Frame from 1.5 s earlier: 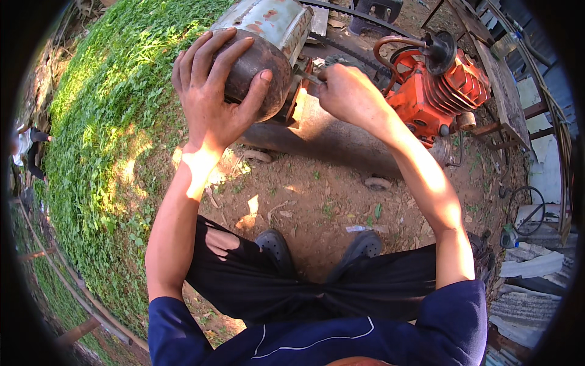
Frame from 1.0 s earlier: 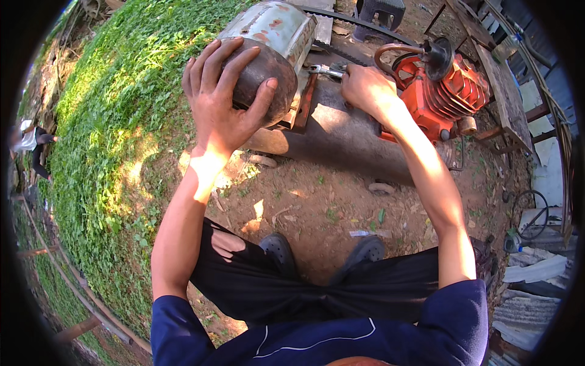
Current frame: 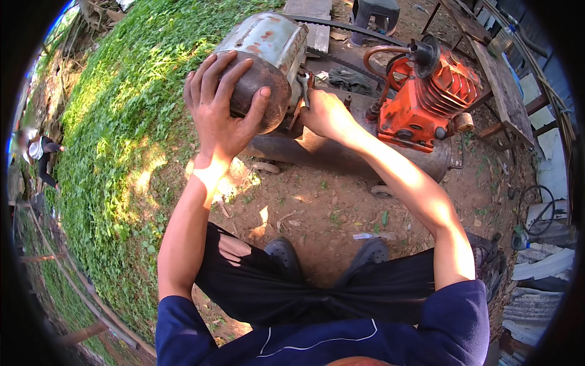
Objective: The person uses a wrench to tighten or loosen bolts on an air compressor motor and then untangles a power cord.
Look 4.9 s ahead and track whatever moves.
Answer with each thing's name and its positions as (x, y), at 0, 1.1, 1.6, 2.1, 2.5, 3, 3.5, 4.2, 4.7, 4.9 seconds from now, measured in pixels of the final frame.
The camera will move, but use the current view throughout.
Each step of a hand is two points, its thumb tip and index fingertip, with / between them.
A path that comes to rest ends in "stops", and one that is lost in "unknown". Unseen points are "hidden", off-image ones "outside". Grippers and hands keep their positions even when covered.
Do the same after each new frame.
silver open-end wrench: (305, 91) (316, 76) (310, 95) (324, 77) (321, 74) (304, 90) (332, 86) (325, 75) (322, 73) (315, 81)
right hand: (305, 110)/(311, 109) (323, 85)/(331, 86) (323, 105)/(323, 99) (342, 81)/(348, 79) (334, 73)/(340, 75) (304, 111)/(310, 105) (348, 90)/(348, 88) (346, 83)/(343, 74) (340, 75)/(337, 71) (331, 97)/(331, 96)

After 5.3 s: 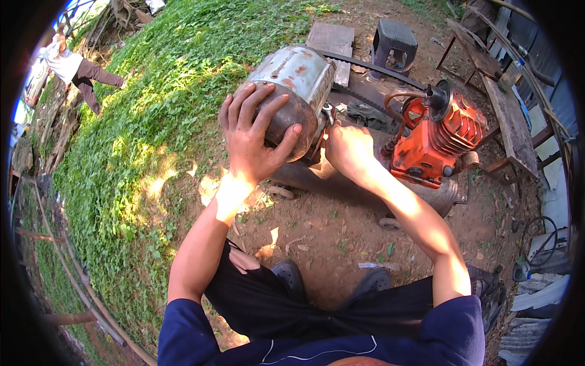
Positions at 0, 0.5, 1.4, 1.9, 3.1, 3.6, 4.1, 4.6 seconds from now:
silver open-end wrench: (330, 117) (353, 117) (348, 110) (342, 115) (349, 118) (347, 112) (340, 109) (332, 115)
right hand: (334, 143)/(338, 138) (366, 139)/(368, 135) (371, 109)/(362, 110) (355, 127)/(359, 123) (359, 126)/(365, 127) (361, 121)/(364, 118) (357, 115)/(355, 111) (330, 140)/(335, 123)

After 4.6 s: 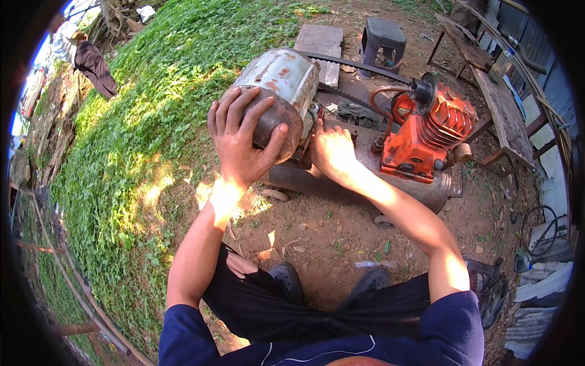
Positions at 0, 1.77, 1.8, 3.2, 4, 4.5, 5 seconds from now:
silver open-end wrench: (320, 115) (318, 114) (316, 115) (329, 111) (327, 116) (322, 117) (324, 127)
right hand: (319, 141)/(323, 123) (328, 136)/(330, 127) (325, 138)/(327, 125) (352, 125)/(344, 114) (339, 138)/(344, 127) (321, 129)/(333, 135) (325, 120)/(320, 131)

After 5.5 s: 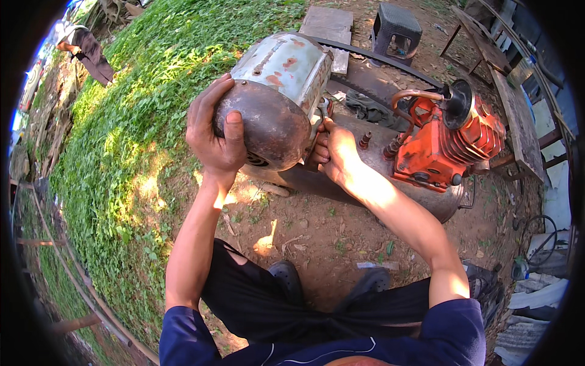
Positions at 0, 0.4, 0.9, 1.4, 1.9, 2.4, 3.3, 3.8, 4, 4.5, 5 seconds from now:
silver open-end wrench: (325, 113) (325, 111) (344, 99) (338, 103) (327, 107) (330, 110) (330, 97) (325, 98) (326, 98) (341, 103) (342, 106)
right hand: (329, 119)/(321, 129) (325, 118)/(317, 131) (351, 109)/(352, 108) (348, 109)/(348, 105) (332, 115)/(333, 108) (326, 120)/(328, 113) (358, 103)/(333, 93) (350, 105)/(331, 94) (341, 107)/(333, 96) (353, 133)/(363, 111) (361, 121)/(364, 118)

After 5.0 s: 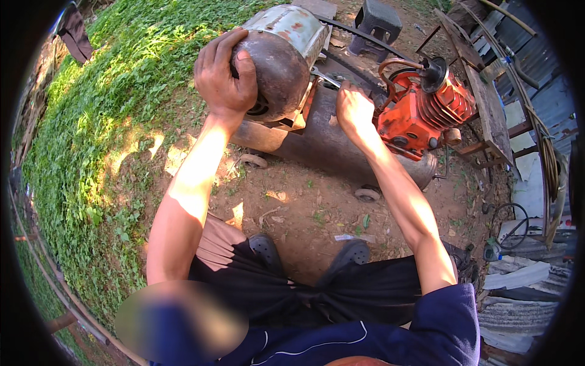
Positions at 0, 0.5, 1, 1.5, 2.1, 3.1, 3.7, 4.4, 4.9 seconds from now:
silver open-end wrench: (328, 80) (329, 75) (317, 81) (312, 80) (320, 78) (321, 74) (321, 75) (317, 76) (315, 78)
right hand: (344, 95)/(347, 92) (341, 84)/(347, 84) (320, 95)/(324, 97) (310, 86)/(303, 92) (329, 82)/(332, 78) (329, 79)/(330, 76) (327, 88)/(331, 91) (321, 83)/(320, 90) (324, 86)/(319, 80)

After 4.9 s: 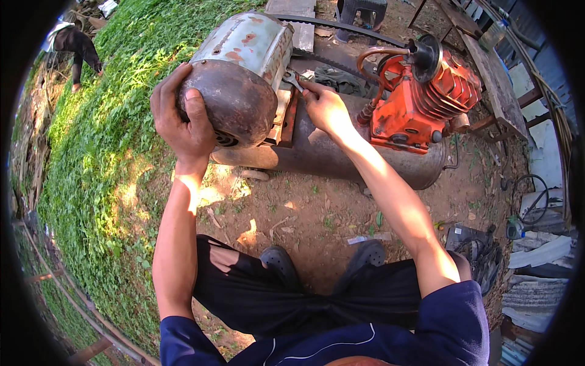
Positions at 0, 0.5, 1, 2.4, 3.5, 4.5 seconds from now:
left hand: (194, 87)/(188, 67) (195, 86)/(188, 67) (193, 91)/(188, 66) (160, 99)/(180, 70) (179, 95)/(190, 72) (174, 74)/(196, 70)
right hand: (306, 89)/(301, 82) (308, 89)/(300, 98) (304, 90)/(300, 105) (293, 103)/(304, 76) (272, 91)/(294, 76) (286, 86)/(306, 74)

